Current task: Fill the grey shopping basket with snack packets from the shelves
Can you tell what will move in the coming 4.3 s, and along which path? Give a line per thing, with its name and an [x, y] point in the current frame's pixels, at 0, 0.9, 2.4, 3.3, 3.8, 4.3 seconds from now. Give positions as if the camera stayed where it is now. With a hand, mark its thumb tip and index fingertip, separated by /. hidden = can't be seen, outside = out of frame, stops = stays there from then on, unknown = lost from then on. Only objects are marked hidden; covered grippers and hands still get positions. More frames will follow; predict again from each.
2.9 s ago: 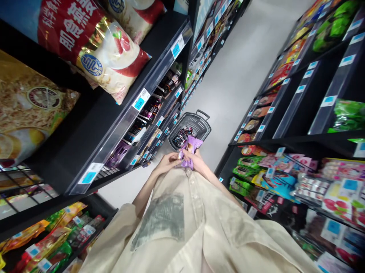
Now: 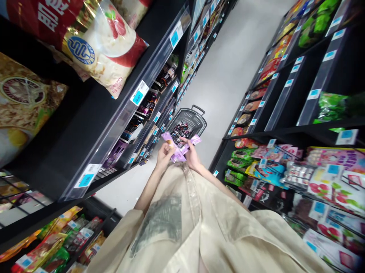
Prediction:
bunch of purple snack packets: [180, 149] [172, 153] [148, 156] hidden hidden hidden
left hand: [177, 149]/[171, 149] [168, 154]/[166, 147] [154, 148]/[154, 151] unknown

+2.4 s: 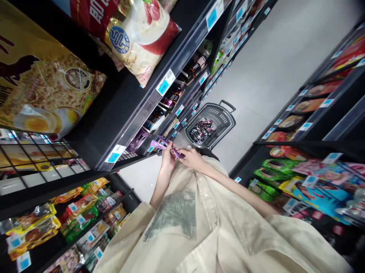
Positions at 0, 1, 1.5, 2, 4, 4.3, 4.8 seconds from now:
bunch of black and blue snack packets: hidden hidden hidden hidden [252, 113] [264, 125] [243, 157]
right hand: [178, 157]/[174, 155] [193, 156]/[189, 155] [209, 150]/[206, 150] [215, 131]/[215, 127] [250, 117]/[242, 118] [259, 134]/[249, 127] [241, 164]/[237, 154]

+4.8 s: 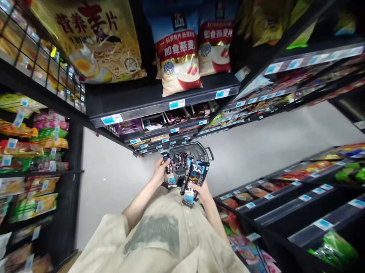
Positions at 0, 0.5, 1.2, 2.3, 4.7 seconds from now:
bunch of black and blue snack packets: [193, 180] [175, 178] [168, 181] [170, 188] [161, 178]
left hand: [173, 160]/[169, 161] [168, 167]/[170, 165] [163, 166]/[167, 165] [164, 178]/[162, 176] [164, 173]/[161, 169]
right hand: [188, 184]/[191, 178] [172, 183]/[175, 176] [164, 196]/[164, 190] [171, 188]/[172, 185] [161, 182]/[162, 173]

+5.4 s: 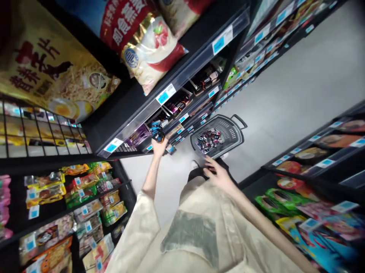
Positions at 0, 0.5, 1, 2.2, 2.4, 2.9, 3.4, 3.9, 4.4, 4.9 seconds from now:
right hand: [205, 169]/[205, 156] [236, 170]/[233, 169] [229, 163]/[223, 162] [231, 167]/[226, 167] [230, 166]/[226, 166] [229, 167]/[226, 167] [231, 166]/[226, 166] [234, 162]/[230, 160] [218, 149]/[218, 146] [204, 146]/[207, 142]

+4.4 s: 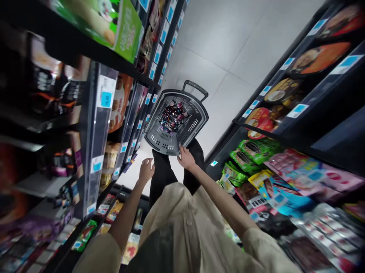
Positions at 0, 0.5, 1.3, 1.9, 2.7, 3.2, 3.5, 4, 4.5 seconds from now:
purple snack packet: hidden [162, 126] [162, 126] [165, 129] [170, 137] [167, 200] [151, 267] outside hidden
bunch of black and blue snack packets: hidden hidden hidden [169, 124] [173, 132] [179, 192] [161, 233] outside hidden
left hand: [153, 165]/[154, 159] [160, 140]/[163, 137] [163, 133]/[166, 131] [164, 132]/[167, 131] [163, 153]/[164, 152] [184, 221]/[180, 212] outside/[161, 267] outside [59, 247]/[52, 238]
right hand: [179, 156]/[179, 148] [170, 132]/[171, 124] [170, 127]/[170, 121] [169, 126]/[167, 121] [170, 134]/[169, 127] [168, 209]/[169, 176] unknown

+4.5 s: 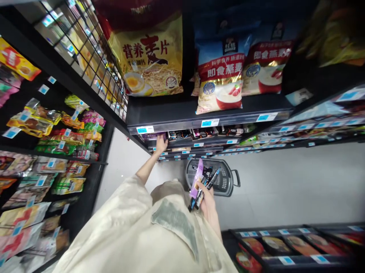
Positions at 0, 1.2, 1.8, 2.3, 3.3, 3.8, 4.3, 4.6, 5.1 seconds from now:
bunch of black and blue snack packets: hidden [215, 195] [215, 200] [215, 198] [216, 195] [215, 192] [218, 193] [217, 189] [211, 186]
left hand: [167, 140]/[168, 136] [163, 136]/[162, 134] [158, 133]/[153, 129] [163, 138]/[161, 133] unknown

